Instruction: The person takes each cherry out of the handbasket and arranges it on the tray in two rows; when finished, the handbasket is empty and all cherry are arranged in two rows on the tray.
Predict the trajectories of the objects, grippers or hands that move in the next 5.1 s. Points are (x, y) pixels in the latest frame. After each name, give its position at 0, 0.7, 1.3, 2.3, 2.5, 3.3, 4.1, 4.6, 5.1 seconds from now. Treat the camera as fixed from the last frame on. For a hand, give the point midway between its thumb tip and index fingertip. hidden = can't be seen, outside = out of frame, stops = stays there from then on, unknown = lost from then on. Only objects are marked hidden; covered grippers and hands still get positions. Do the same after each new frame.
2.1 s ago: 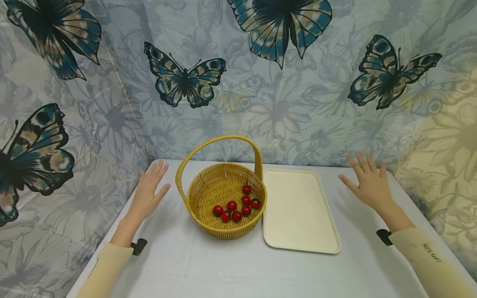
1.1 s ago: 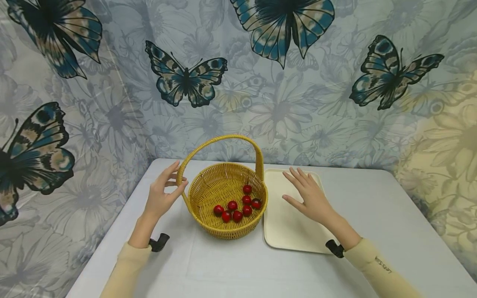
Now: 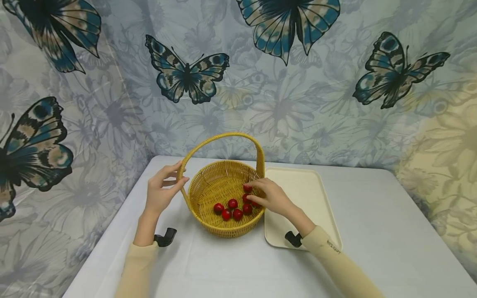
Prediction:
red cherry: (247, 189) (247, 189) (247, 189) (244, 188) (242, 188) (238, 181) (244, 175) (252, 176) (266, 176)
right hand: (252, 192) (233, 196) (240, 189) (248, 188) (246, 188) (242, 181) (250, 176) (260, 176) (271, 174)

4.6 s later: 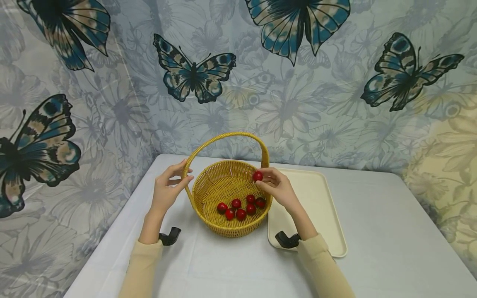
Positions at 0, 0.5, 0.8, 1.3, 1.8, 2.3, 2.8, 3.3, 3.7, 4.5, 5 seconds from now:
red cherry: (257, 176) (270, 177) (276, 176) (284, 178) (283, 179) (277, 181) stops
right hand: (265, 177) (276, 175) (283, 175) (290, 176) (289, 179) (284, 181) (282, 182) (284, 183) (283, 180) (274, 180) (253, 189)

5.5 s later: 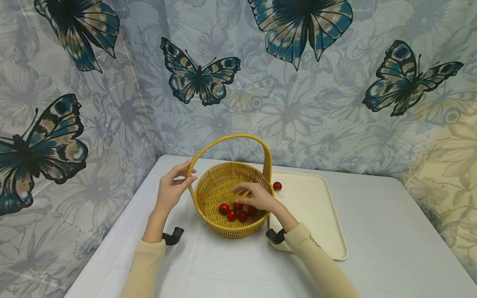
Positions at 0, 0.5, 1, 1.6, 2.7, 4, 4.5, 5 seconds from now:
red cherry: (224, 209) (224, 209) (223, 208) (225, 203) (229, 186) (258, 180) (274, 179) (285, 181)
right hand: (239, 198) (231, 201) (228, 207) (228, 204) (233, 188) (263, 180) (280, 179) (291, 181)

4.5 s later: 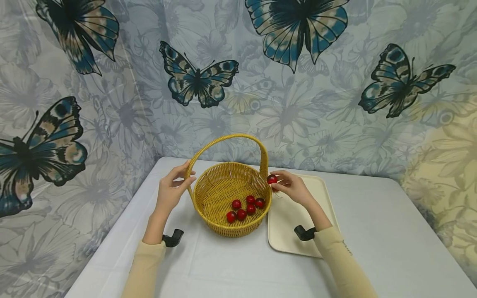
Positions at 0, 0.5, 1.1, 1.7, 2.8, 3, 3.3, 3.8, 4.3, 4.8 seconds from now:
red cherry: (272, 180) (283, 182) (286, 187) (285, 188) hidden hidden (286, 187) stops
right hand: (278, 180) (289, 182) (292, 186) (293, 186) (277, 176) (270, 179) (258, 188) (242, 201) (235, 211) (236, 218)

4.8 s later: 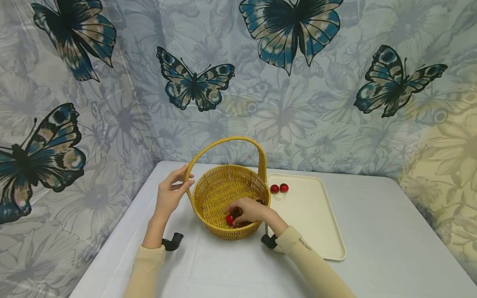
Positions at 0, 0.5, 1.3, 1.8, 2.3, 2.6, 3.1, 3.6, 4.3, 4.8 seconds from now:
red cherry: (230, 219) (229, 218) (227, 203) (233, 199) (246, 194) (255, 193) (268, 192) (281, 189) (293, 187) (295, 189)
right hand: (235, 220) (234, 218) (233, 204) (238, 200) (250, 195) (258, 195) (271, 193) (284, 190) (299, 187) (302, 189)

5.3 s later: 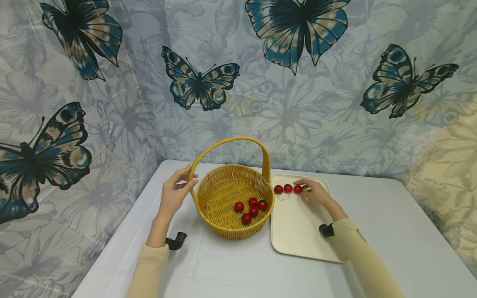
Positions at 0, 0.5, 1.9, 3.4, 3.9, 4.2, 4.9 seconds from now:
right hand: (305, 188) (305, 183) (262, 192) (258, 204) (256, 203) (255, 203) (253, 201)

